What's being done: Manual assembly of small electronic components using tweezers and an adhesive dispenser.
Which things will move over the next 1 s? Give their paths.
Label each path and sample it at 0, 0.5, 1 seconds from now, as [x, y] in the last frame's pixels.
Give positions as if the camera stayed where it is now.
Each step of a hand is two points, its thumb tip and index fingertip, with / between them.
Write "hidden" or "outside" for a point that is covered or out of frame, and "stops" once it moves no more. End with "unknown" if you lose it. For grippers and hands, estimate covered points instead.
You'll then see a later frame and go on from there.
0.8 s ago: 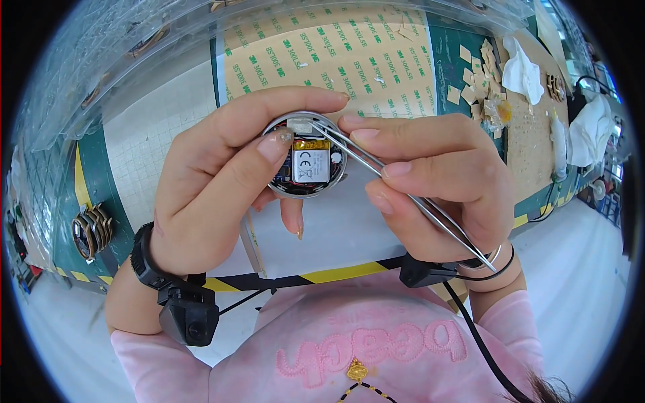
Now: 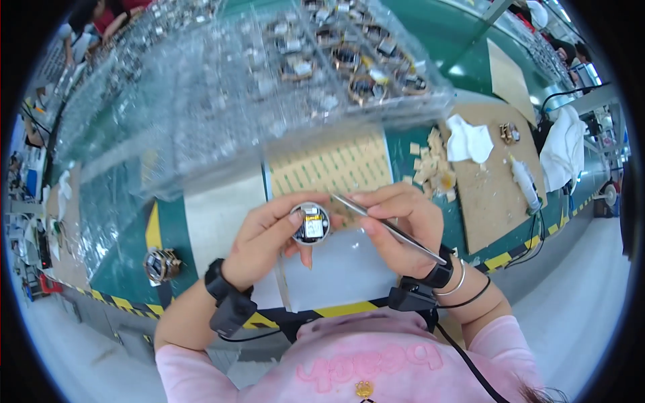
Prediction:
round silver smartwatch case with battery: [309, 224] [306, 211] [323, 208]
metal tweezers: [388, 225] [375, 225] [404, 218]
left hand: [298, 207]/[322, 193] [295, 202]/[319, 186] [317, 204]/[335, 188]
right hand: [365, 221]/[373, 212] [347, 224]/[352, 213] [376, 211]/[384, 202]

